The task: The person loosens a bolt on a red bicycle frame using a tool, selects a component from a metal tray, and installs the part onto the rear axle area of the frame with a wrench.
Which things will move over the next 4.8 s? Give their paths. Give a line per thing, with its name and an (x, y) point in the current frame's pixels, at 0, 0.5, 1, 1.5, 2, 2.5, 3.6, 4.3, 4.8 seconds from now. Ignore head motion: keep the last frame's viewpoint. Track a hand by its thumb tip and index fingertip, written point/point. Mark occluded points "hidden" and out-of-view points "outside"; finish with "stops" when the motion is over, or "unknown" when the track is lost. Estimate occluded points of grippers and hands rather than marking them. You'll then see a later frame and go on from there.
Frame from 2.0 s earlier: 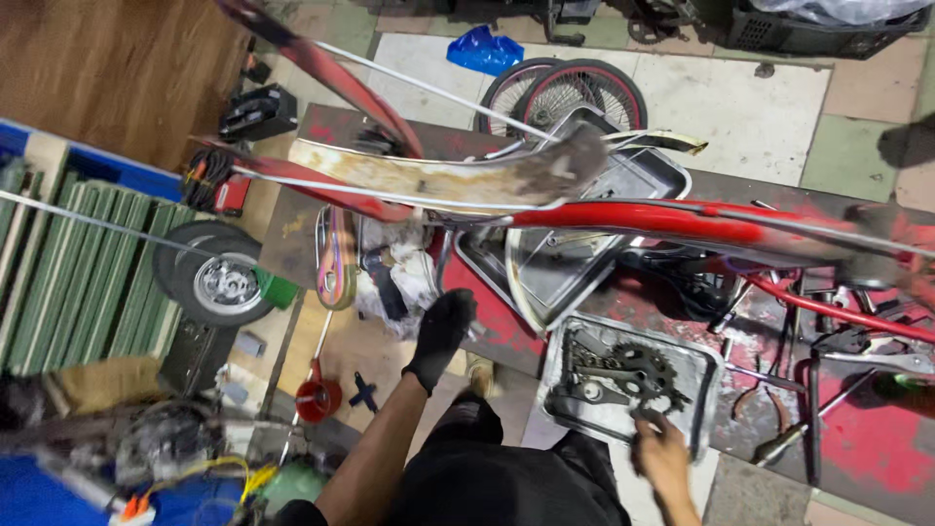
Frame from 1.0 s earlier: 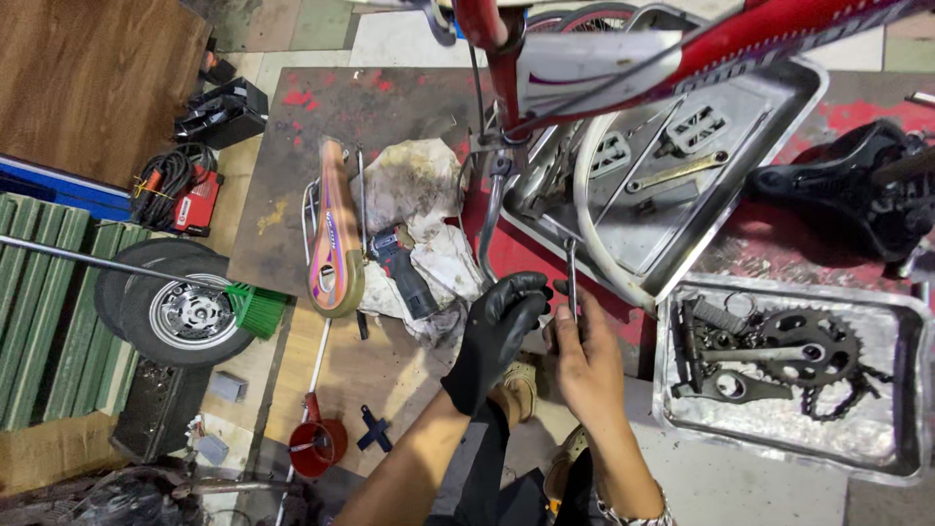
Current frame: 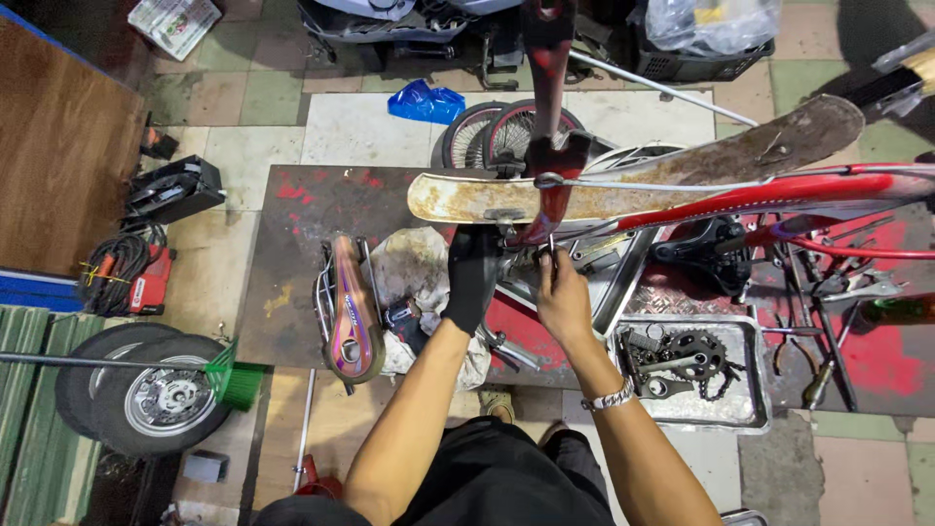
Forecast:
small silver wrench: (552, 251) (560, 253) (566, 253) (561, 259) (587, 249) hidden (587, 239) (583, 254) (571, 249)
red bicycle frame with fork and rusty fender: (701, 207) (702, 205) (710, 211) (718, 222) hidden hidden hidden hidden hidden
right hand: (545, 257)/(547, 261) (553, 252)/(555, 253) (562, 263)/(564, 266) (554, 258)/(556, 263) (583, 255)/(586, 264) (582, 240)/(575, 232) (588, 237)/(592, 256) (577, 257)/(584, 261) (568, 262)/(576, 262)

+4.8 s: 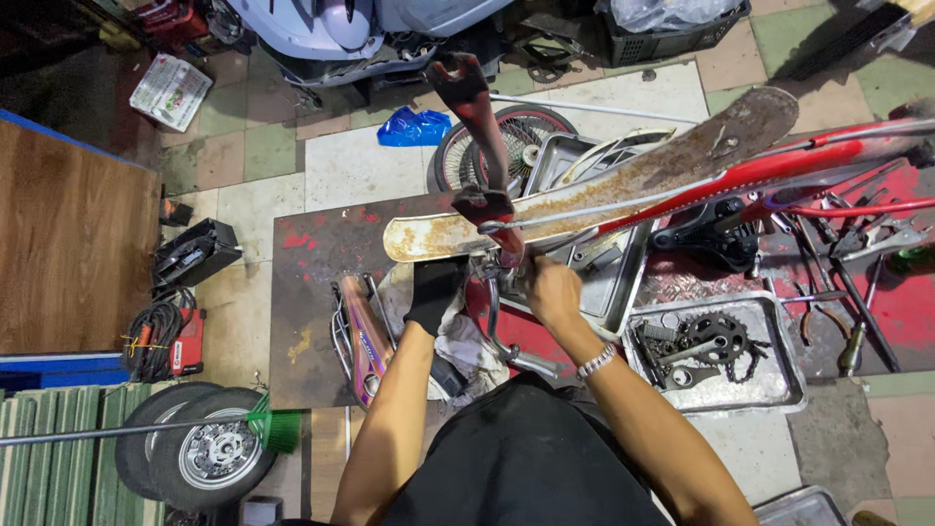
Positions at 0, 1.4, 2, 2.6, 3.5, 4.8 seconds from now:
small silver wrench: (530, 259) (531, 263) (542, 259) (550, 254) hidden (525, 266)
right hand: (530, 272)/(538, 270) (531, 282)/(542, 287) (543, 269)/(553, 275) (549, 254)/(562, 272) (536, 278)/(546, 273) (518, 271)/(528, 280)

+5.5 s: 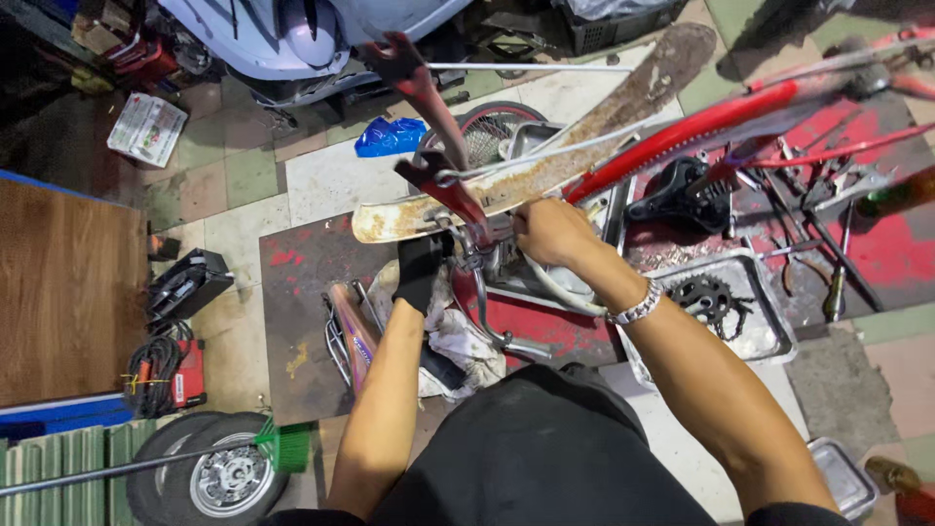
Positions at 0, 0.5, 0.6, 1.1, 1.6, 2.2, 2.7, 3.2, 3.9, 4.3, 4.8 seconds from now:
small silver wrench: (517, 213) (515, 229) (508, 225) (501, 240) (504, 246) hidden hidden hidden hidden hidden hidden
left hand: (443, 238)/(444, 238) (437, 223)/(445, 228) (439, 223)/(445, 227) (435, 234)/(437, 227) (439, 239)/(445, 244) (452, 242)/(452, 245) (455, 236)/(453, 231) (454, 233)/(454, 222) (443, 219)/(453, 222) (450, 235)/(451, 213) (443, 233)/(438, 210)
right hand: (520, 232)/(525, 228) (524, 257)/(531, 252) (518, 245)/(529, 246) (509, 253)/(509, 246) (510, 273)/(515, 261) (501, 267)/(513, 261) (508, 268)/(516, 262) (493, 273)/(514, 260) (510, 261)/(516, 254) (505, 254)/(515, 255) (506, 254)/(517, 255)

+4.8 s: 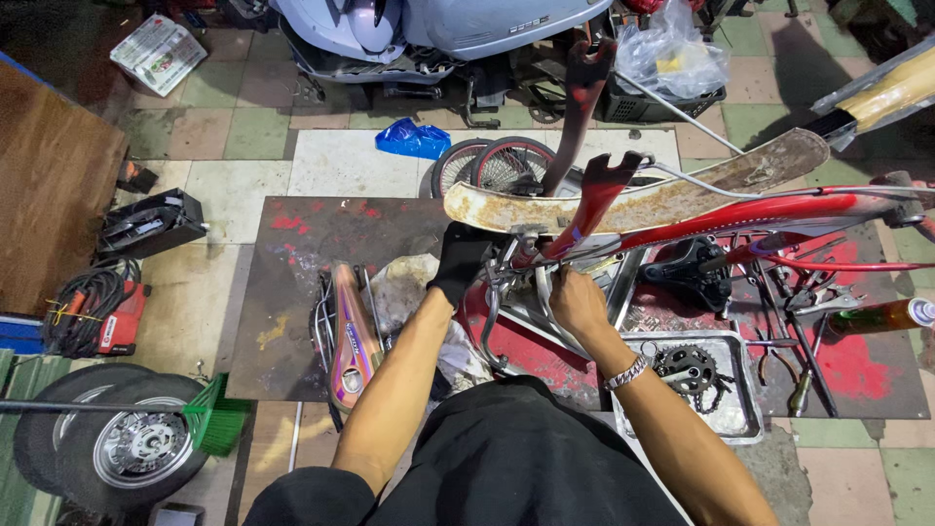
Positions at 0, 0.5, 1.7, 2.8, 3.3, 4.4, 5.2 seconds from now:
small silver wrench: hidden hidden hidden (558, 269) (554, 311) hidden hidden
left hand: (497, 240)/(498, 218) (491, 243)/(499, 222) (505, 238)/(507, 218) (505, 240)/(506, 230) (511, 235)/(514, 219) (507, 238)/(521, 225) (507, 255)/(518, 241)
right hand: (556, 277)/(563, 281) (556, 278)/(561, 280) (555, 277)/(563, 281) (554, 278)/(561, 281) (546, 306)/(552, 318) (551, 237)/(551, 245) (559, 237)/(570, 242)

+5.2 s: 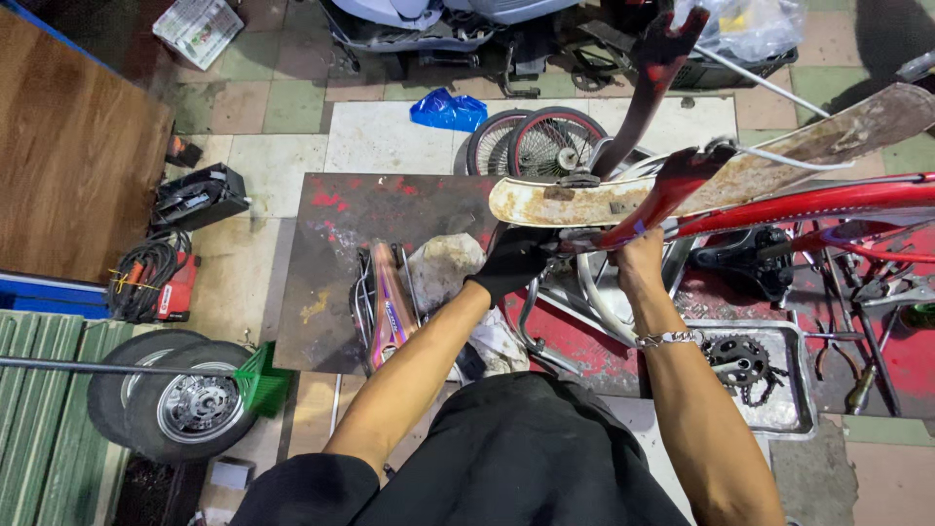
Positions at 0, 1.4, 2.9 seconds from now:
red bicycle frame with fork and rusty fender: (767, 209) (747, 184) (747, 184)
left hand: (548, 243)/(560, 228) (649, 376)/(640, 379) (749, 301)/(742, 298)
right hand: (607, 225)/(619, 231) (625, 382)/(612, 387) (835, 401)/(820, 390)

